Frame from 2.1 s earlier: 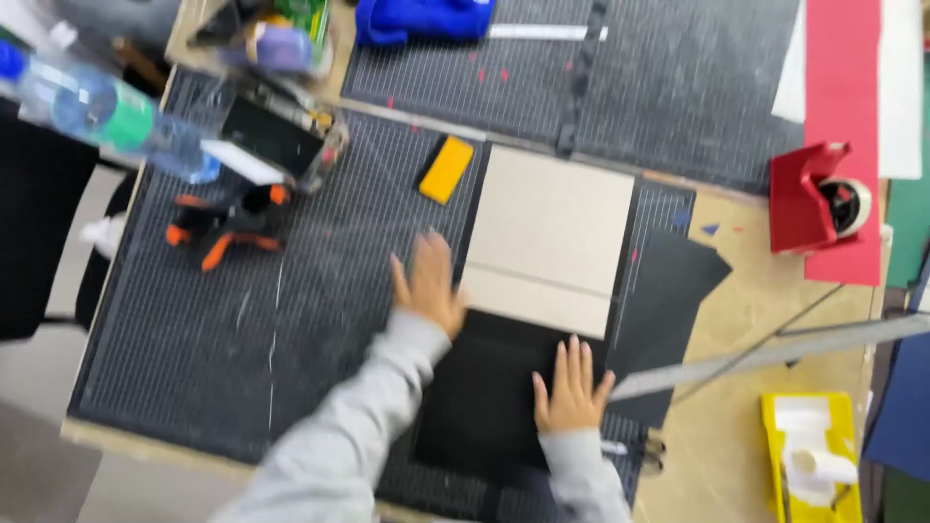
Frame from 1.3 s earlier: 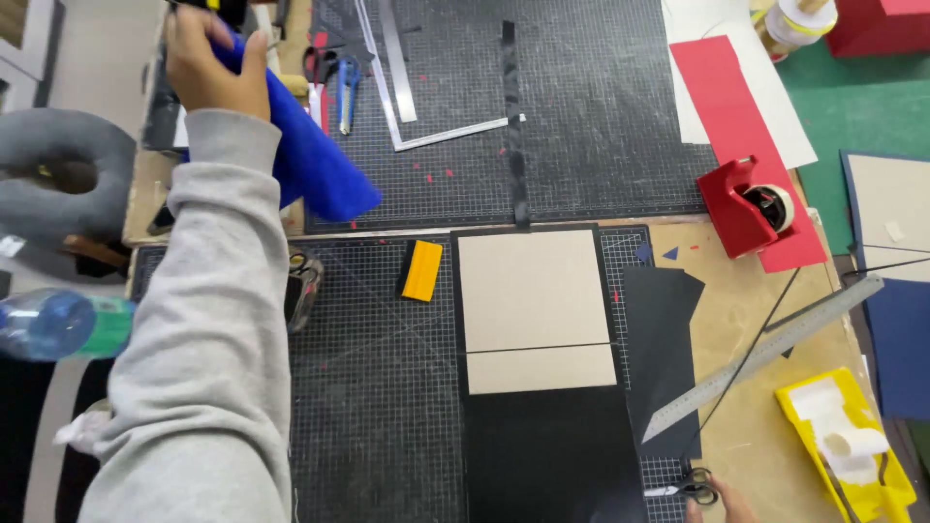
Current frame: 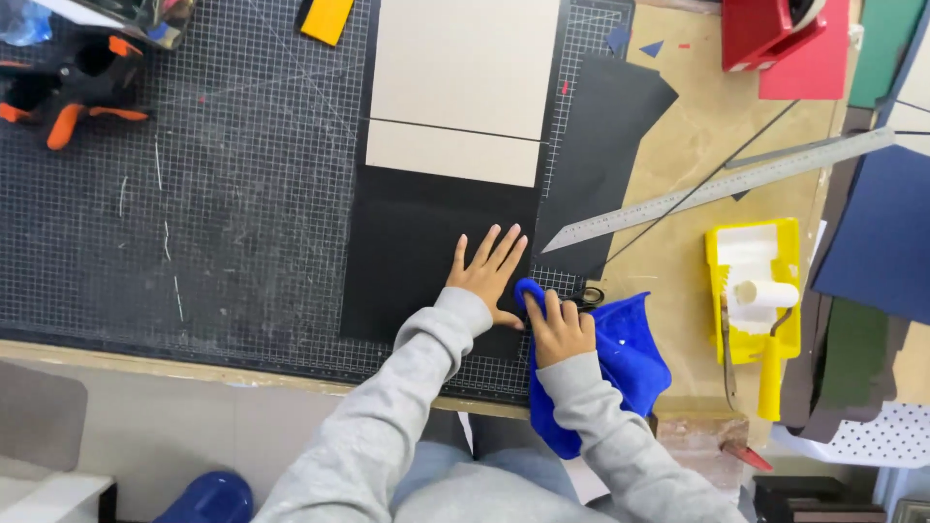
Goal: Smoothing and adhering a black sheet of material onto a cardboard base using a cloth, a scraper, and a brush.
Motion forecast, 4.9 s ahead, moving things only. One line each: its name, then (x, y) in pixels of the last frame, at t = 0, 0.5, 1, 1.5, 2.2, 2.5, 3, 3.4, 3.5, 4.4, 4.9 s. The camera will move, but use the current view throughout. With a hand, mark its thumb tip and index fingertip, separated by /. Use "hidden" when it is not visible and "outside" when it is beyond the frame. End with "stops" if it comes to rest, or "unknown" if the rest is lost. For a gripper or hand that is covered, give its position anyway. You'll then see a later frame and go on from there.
blue cloth: (618, 363) (590, 318) (614, 298) (631, 297) (622, 381) (616, 385) (611, 392) (557, 363) (498, 329) (353, 269) (361, 329)
left hand: (518, 328)/(525, 240) (513, 321)/(523, 236) (530, 298)/(524, 227) (517, 317)/(534, 215) (514, 315)/(529, 231) (517, 356)/(520, 272) (501, 369)/(509, 276) (424, 324)/(382, 285) (414, 325)/(366, 291) (410, 326)/(357, 296) (407, 334)/(352, 299)
right hand: (543, 311)/(526, 296) (535, 257)/(532, 240) (667, 243)/(672, 238) (557, 244)/(545, 231) (543, 384)/(535, 378) (549, 342)/(531, 328) (555, 322)/(551, 307) (583, 294)/(566, 271) (462, 289)/(432, 266) (360, 258)/(338, 250) (370, 272)/(360, 266)

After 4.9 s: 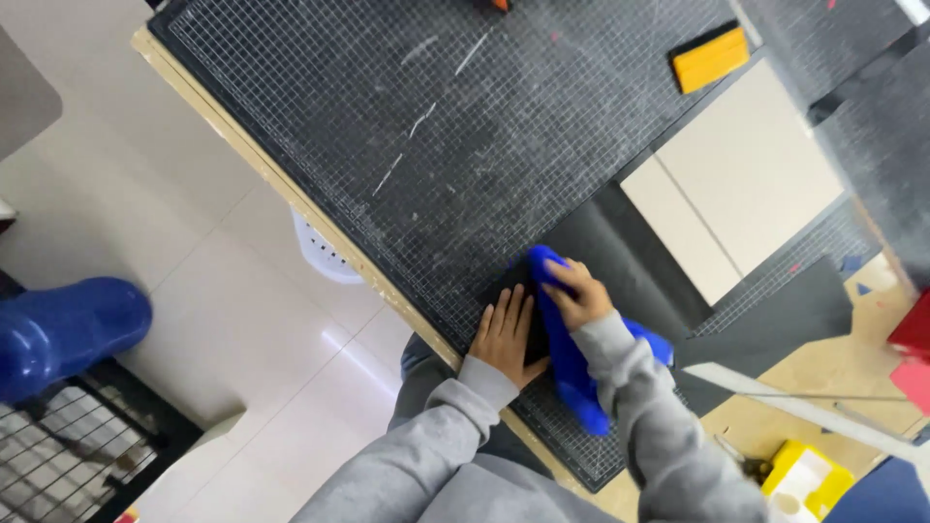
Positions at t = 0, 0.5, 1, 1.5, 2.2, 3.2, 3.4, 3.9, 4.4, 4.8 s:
blue cloth: (581, 356) (583, 384) (619, 320) (604, 312) (569, 370) (607, 360) (588, 396) (602, 341) (590, 334) (597, 326)
left hand: (548, 359)/(533, 300) (578, 376)/(583, 342) (524, 360)/(507, 310) (522, 360)/(505, 308) (487, 315)/(476, 273) (473, 290)/(438, 227) (471, 287)/(436, 225) (534, 371)/(521, 334) (530, 381)/(513, 339) (530, 384)/(514, 347)
right hand: (552, 285)/(548, 273) (596, 394)/(607, 387) (537, 271)/(544, 255) (512, 303)/(505, 279) (570, 310)/(560, 291) (538, 340)/(507, 330) (552, 358)/(524, 353) (518, 324)/(498, 320) (503, 326)/(484, 318) (502, 314)/(476, 300)

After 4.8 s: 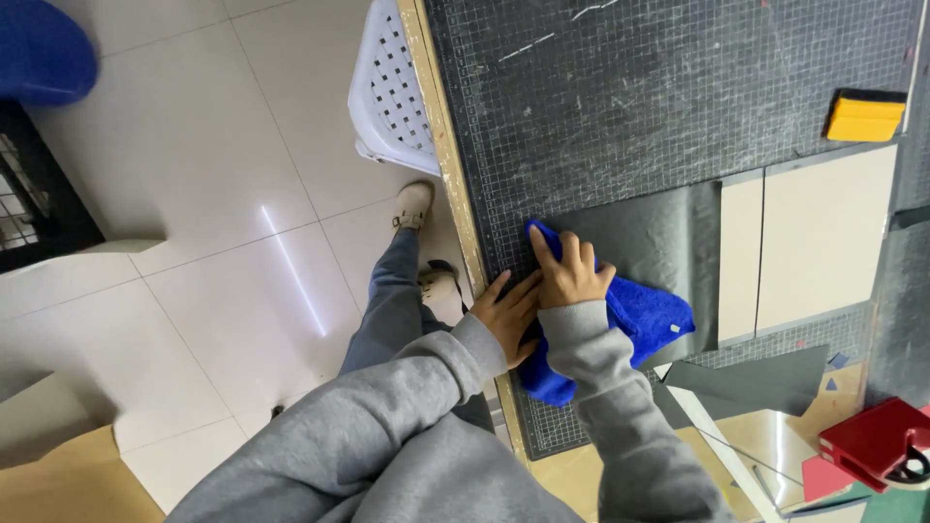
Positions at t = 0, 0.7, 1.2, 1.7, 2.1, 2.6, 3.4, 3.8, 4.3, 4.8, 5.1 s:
blue cloth: (625, 317) (569, 330) (787, 21) outside outside stops
yellow scraper: (865, 116) (865, 116) (851, 123) (837, 129) (820, 173) (674, 333) (595, 301) (612, 266) (699, 214) (678, 222) (698, 259)
left hand: (542, 341)/(541, 300) (538, 289)/(542, 240) (521, 192)/(510, 195) outside outside outside (567, 302)/(632, 235) (562, 297)/(620, 214) (564, 295)/(591, 199) (576, 298)/(593, 194) (563, 300)/(616, 244)
right hand: (548, 262)/(533, 235) (567, 260)/(550, 233) outside (872, 147)/(886, 93) (860, 161)/(848, 159) (696, 338)/(701, 332) (592, 302)/(623, 293) (609, 268)/(645, 261) (694, 205)/(740, 203) (674, 220)/(724, 223) (696, 256)/(735, 259)

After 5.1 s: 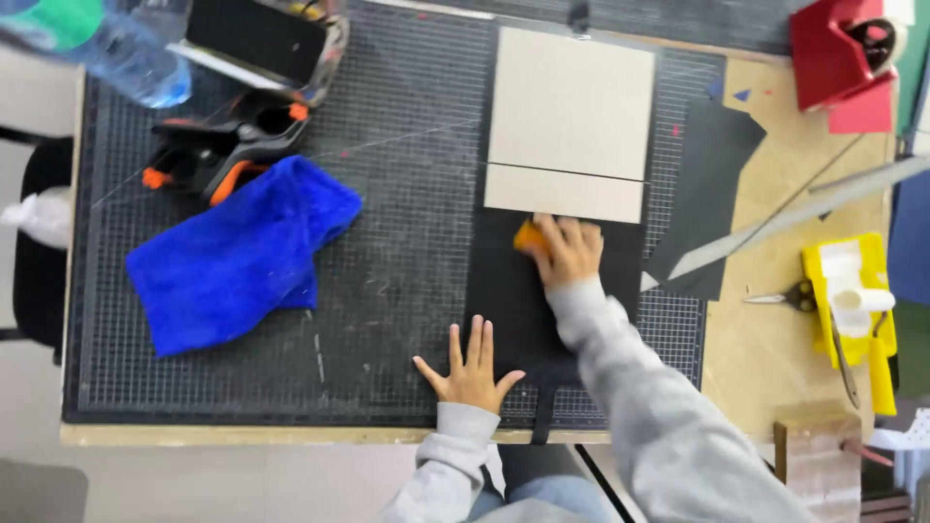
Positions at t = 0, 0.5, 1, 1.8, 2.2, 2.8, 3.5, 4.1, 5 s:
yellow scraper: (530, 238) (487, 227) (619, 241) (577, 236) (584, 234) (612, 211) (637, 201) (688, 214) (613, 230)
left hand: (524, 373)/(487, 322) (526, 347)/(491, 271) (527, 346)/(494, 272) (552, 277)/(537, 238) (556, 276)/(530, 237) (534, 265)/(509, 218) (512, 264)/(481, 212) (522, 262)/(499, 212) (571, 271)/(539, 225)
right hand: (527, 241)/(538, 216) (483, 226)/(487, 212) (617, 238)/(629, 232) (571, 238)/(580, 221) (581, 232)/(589, 221) (591, 220)/(608, 195) (624, 212)/(671, 185) (676, 217)/(713, 179) (614, 233)/(616, 217)

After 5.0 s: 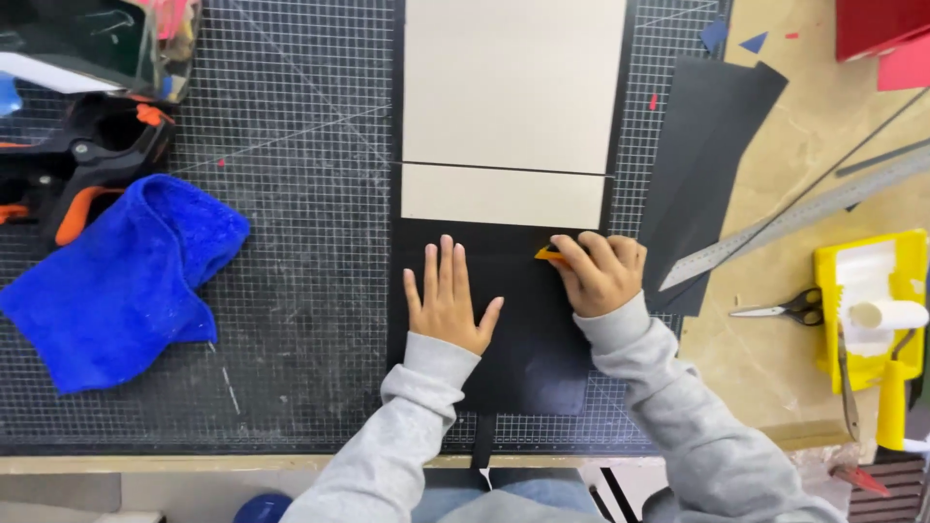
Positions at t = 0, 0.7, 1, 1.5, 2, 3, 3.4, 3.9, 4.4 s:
yellow scraper: (551, 254) (592, 264) (507, 239) (407, 199) (424, 199) (485, 202) (609, 238) (622, 244) (618, 258)
left hand: (501, 300)/(460, 247) (504, 303)/(444, 248) (471, 296)/(415, 262) (462, 304)/(380, 281) (450, 292)/(386, 265) (443, 308)/(404, 274) (462, 300)/(427, 263) (514, 318)/(461, 256) (515, 317)/(462, 255)
right hand: (552, 257)/(555, 237) (599, 262)/(603, 254) (494, 246)/(512, 210) (405, 207)/(409, 168) (414, 212)/(419, 164) (466, 220)/(504, 197) (593, 245)/(627, 210) (600, 260)/(627, 218) (599, 268)/(630, 235)

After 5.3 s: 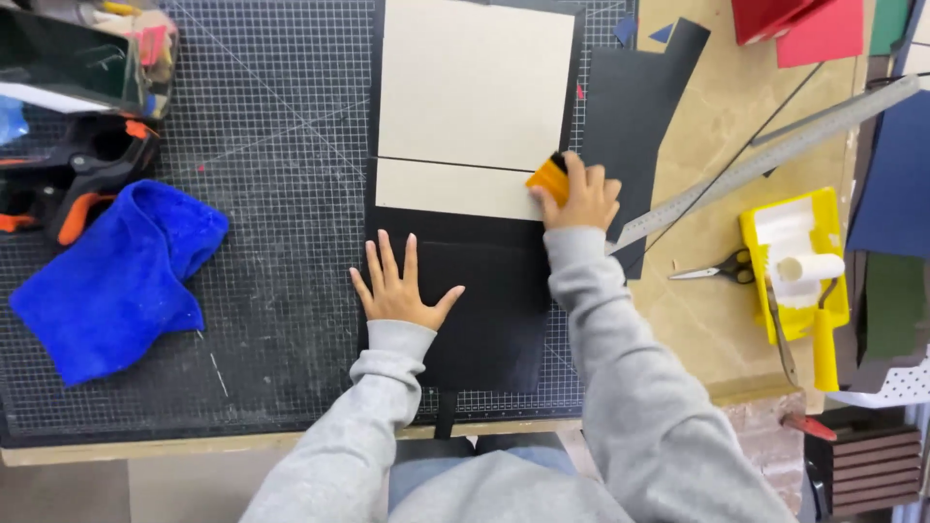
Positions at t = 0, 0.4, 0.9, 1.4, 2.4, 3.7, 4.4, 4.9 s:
yellow scraper: (551, 179) (539, 280) (519, 331) (515, 318) (476, 347) (533, 259) (451, 271) (404, 349)
left hand: (464, 289)/(412, 236) (489, 319)/(465, 270) (414, 357)/(406, 324) (450, 332)/(438, 288) (399, 326)/(402, 338) (360, 322)/(372, 300) (339, 323)/(363, 297) (291, 297)/(350, 272)
right hand: (533, 191)/(566, 158) (535, 292)/(559, 239) (503, 336)/(537, 308) (507, 327)/(520, 297) (467, 351)/(496, 329) (520, 263)/(560, 249) (445, 276)/(467, 250) (398, 359)/(412, 330)

